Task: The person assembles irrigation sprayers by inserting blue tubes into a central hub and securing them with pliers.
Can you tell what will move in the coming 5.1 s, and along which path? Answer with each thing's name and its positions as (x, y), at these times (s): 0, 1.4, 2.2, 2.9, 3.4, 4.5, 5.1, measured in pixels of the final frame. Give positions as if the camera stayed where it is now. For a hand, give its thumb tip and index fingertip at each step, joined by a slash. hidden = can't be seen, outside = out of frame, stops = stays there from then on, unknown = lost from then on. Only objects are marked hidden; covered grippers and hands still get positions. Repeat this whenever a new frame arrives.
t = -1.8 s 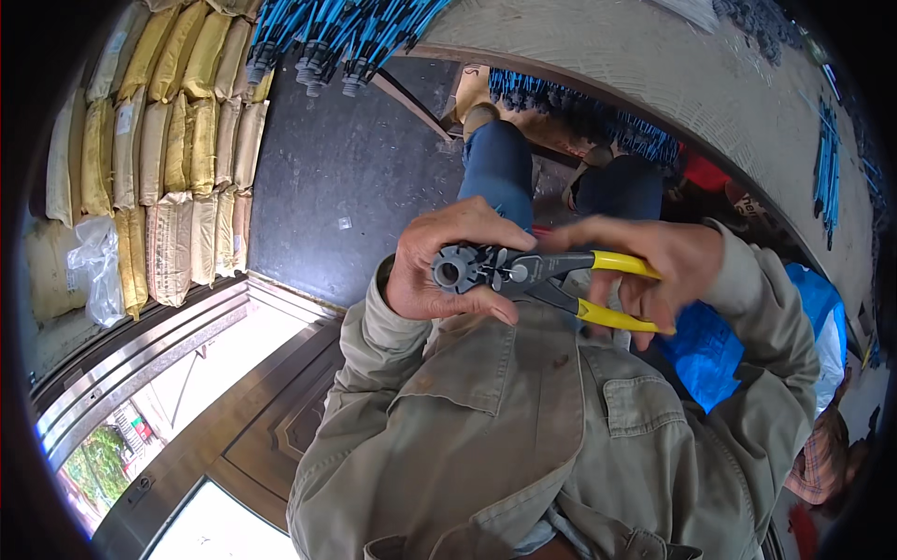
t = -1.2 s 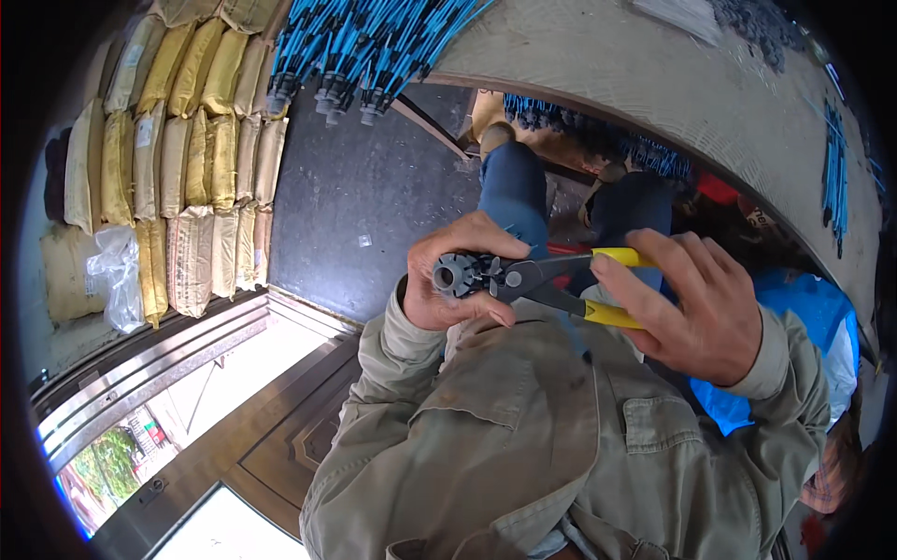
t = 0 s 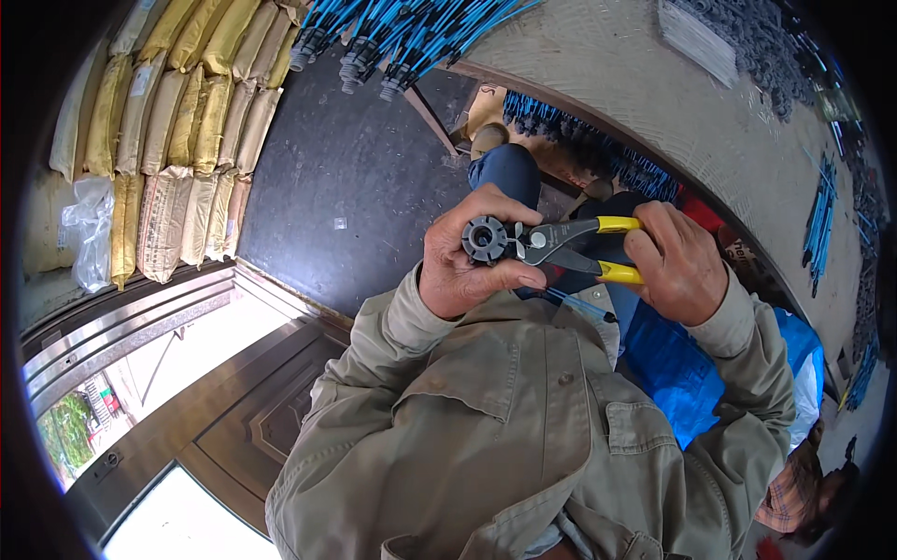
yellow-handled pliers: (577, 246) (621, 264) (732, 136) (732, 127) stops
bundle of blue ribs with black tips: hidden (566, 272) (383, 233) (485, 277) (517, 245) (501, 301) (500, 298)
right hand: (622, 275)/(640, 250) (689, 289)/(683, 265) (735, 172)/(758, 155) (521, 301)/(498, 268) (539, 250)/(531, 231) (511, 315)/(515, 286) (521, 317)/(530, 284)

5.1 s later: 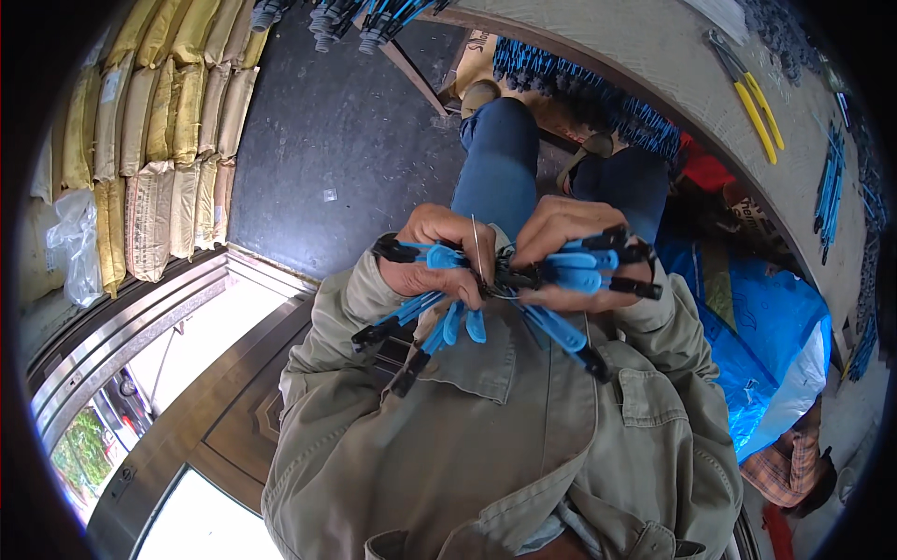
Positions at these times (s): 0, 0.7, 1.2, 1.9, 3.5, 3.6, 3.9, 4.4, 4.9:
bundle of blue ribs with black tips: (498, 287) (514, 281) (516, 289) (515, 297) (579, 149) (574, 147) (550, 151) (570, 273) (564, 304)
gray plastic hub with stem: hidden hidden hidden hidden hidden hidden hidden (646, 163) (599, 263)
left hand: (482, 304)/(486, 288) (519, 307)/(507, 290) (524, 306)/(517, 291) (505, 286)/(500, 285) (557, 172)/(579, 147) (557, 166)/(580, 141) (533, 177)/(562, 145) (563, 285)/(590, 255) (563, 309)/(583, 274)
right hand: (525, 308)/(535, 269) (534, 289)/(541, 255) (519, 293)/(530, 268) (528, 293)/(547, 280) unknown

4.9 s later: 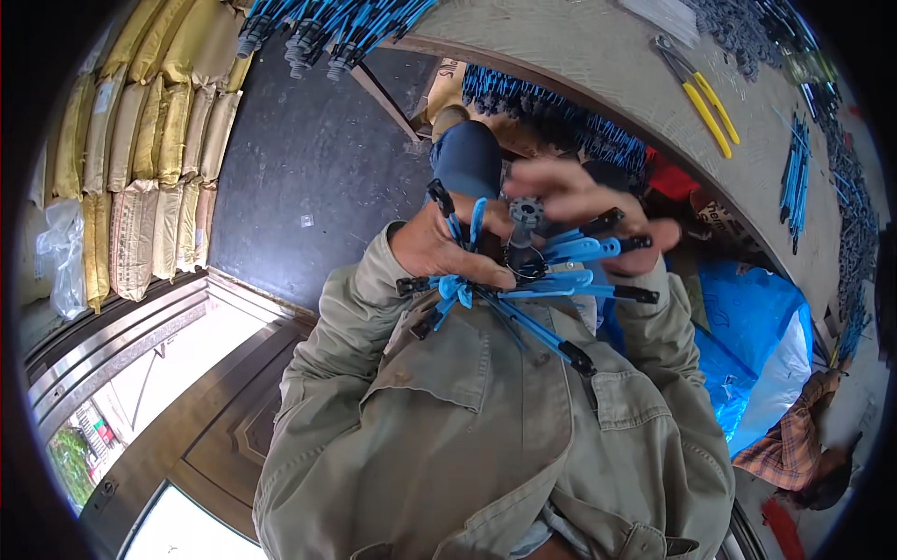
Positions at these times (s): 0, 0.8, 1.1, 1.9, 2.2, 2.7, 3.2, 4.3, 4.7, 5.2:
bundle of blue ribs with black tips: (507, 284) (526, 241) (528, 237) (513, 240) (516, 232) (512, 239) (490, 263) (500, 260) (459, 199) (510, 210)
gray plastic hub with stem: (524, 231) (539, 226) (541, 221) (521, 226) (520, 221) (520, 227) (506, 254) (514, 256) (469, 193) (469, 223)
left hand: (506, 288)/(524, 254) (522, 263)/(534, 223) (527, 244)/(512, 219) (505, 254)/(495, 226) (506, 246)/(496, 216) (502, 255)/(504, 211) (479, 256)/(480, 237) (485, 230)/(493, 216) (456, 264)/(425, 180) (495, 233)/(509, 182)
right hand: (665, 241)/(545, 217) (551, 246)/(539, 203) (550, 233)/(535, 216) (532, 228)/(524, 204) (540, 247)/(529, 203) (532, 253)/(530, 208) (517, 273)/(517, 233) (532, 273)/(517, 227) (477, 221)/(488, 178) (508, 235)/(527, 196)

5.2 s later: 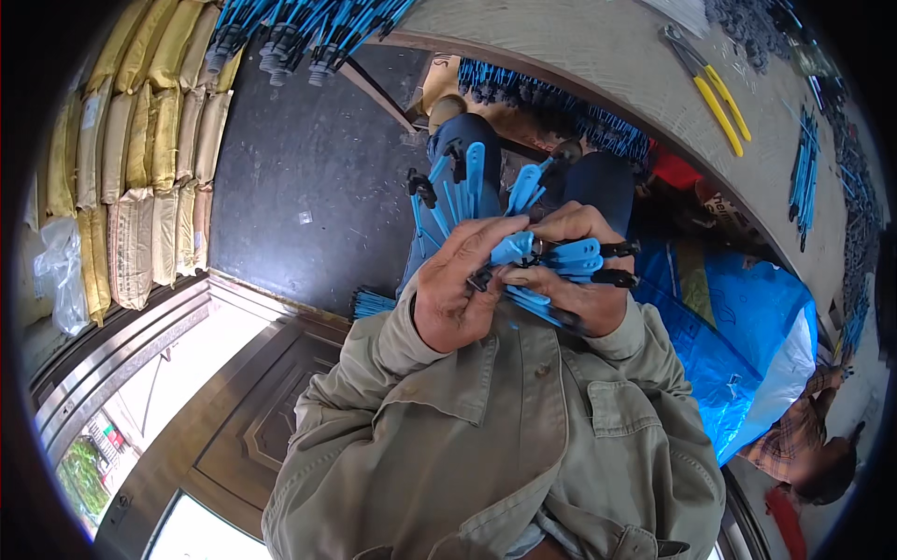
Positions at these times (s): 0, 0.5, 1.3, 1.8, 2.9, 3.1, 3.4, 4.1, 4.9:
yellow-handled pliers: (705, 80) (705, 80) (705, 80) (705, 80) (607, 271) (599, 269) (567, 256) (567, 258) (563, 281)
bundle of blue ribs with black tips: (516, 252) (472, 299) (491, 299) (505, 286) (456, 283) (458, 290) (470, 305) (476, 318) (458, 310)
gray plastic hub with stem: (471, 269) (470, 292) (486, 294) (497, 281) (445, 274) (446, 283) (465, 302) (477, 315) (451, 306)
left hand: (499, 273)/(516, 222) (486, 326)/(496, 267) (520, 313)/(513, 273) (520, 284)/(512, 260) (487, 303)/(487, 268) (491, 306)/(489, 270) (497, 326)/(493, 293) (490, 328)/(491, 304) (473, 309)/(489, 290)
right hand: (513, 280)/(535, 237) (530, 304)/(521, 273) (507, 304)/(514, 294) (561, 255)/(560, 248) (590, 302)/(588, 298) (581, 318)/(576, 303) (595, 252)/(578, 225) (579, 212)/(599, 212) (580, 246)/(574, 247)

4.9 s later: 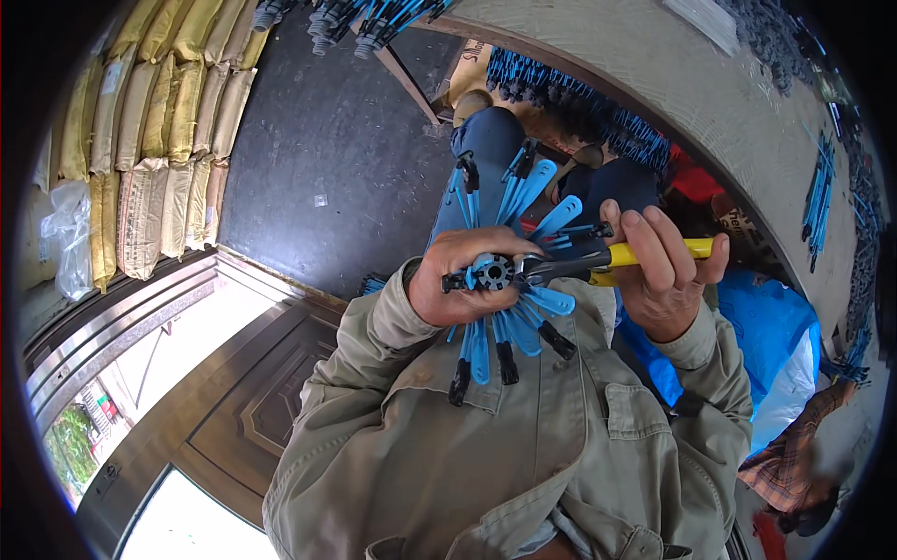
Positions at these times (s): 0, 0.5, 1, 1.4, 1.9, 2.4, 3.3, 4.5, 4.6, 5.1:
yellow-handled pliers: (596, 262) (602, 277) (597, 280) (583, 249) (558, 267) (571, 293) (601, 281) (554, 252) (549, 252) (541, 258)
bundle of blue ribs with black tips: (500, 277) (515, 277) (507, 268) (503, 263) (493, 275) (482, 278) (505, 264) (472, 263) (468, 263) (464, 265)
gray plastic hub with stem: (493, 273) (510, 270) (503, 264) (498, 258) (487, 270) (479, 270) (498, 261) (467, 256) (463, 257) (459, 260)
left hand: (515, 278)/(533, 259) (536, 299)/(553, 238) (528, 315)/(555, 241) (544, 295)/(541, 227) (525, 316)/(525, 238) (506, 321)/(531, 253) (530, 316)/(555, 247) (510, 296)/(505, 226) (506, 295)/(499, 225) (504, 305)/(501, 231)
right hand: (618, 225)/(619, 221) (638, 315)/(639, 278) (642, 308)/(614, 307) (620, 252)/(614, 227) (586, 273)/(580, 252) (621, 338)/(584, 317) (640, 312)/(606, 265) (612, 254)/(591, 219) (599, 254)/(581, 224) (580, 262)/(568, 238)

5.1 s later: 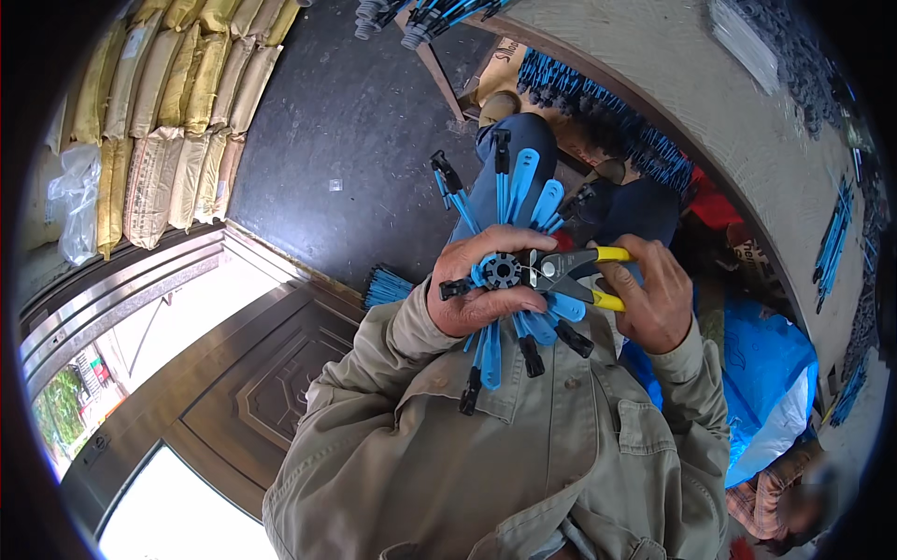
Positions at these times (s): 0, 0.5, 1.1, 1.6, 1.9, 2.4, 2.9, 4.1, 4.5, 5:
yellow-handled pliers: (580, 274) (582, 269) (609, 307) (592, 332) (610, 301) (597, 293) (605, 280) (641, 278) (797, 177) hidden
bundle of blue ribs with black tips: (505, 276) (512, 275) (533, 281) (533, 283) (535, 291) (520, 293) (534, 278) (529, 233) (486, 281) hidden
gray plastic hub with stem: (500, 270) (504, 267) (528, 276) (528, 279) (528, 286) (514, 286) (526, 274) (542, 243) (506, 278) hidden
left hand: (542, 320)/(546, 245) (539, 332)/(549, 251) (544, 336)/(568, 263) (532, 351)/(568, 280) (548, 352)/(575, 275) (545, 349)/(558, 267) (566, 330)/(571, 256) (552, 307)/(552, 237) (518, 324)/(507, 262) unknown
right hand: (612, 280)/(606, 255) (601, 259)/(607, 249) (641, 342)/(637, 338) (634, 360)/(623, 386) (642, 313)/(631, 281) (636, 298)/(626, 269) (633, 298)/(642, 279) (661, 310)/(677, 273) (758, 198)/(792, 173) unknown

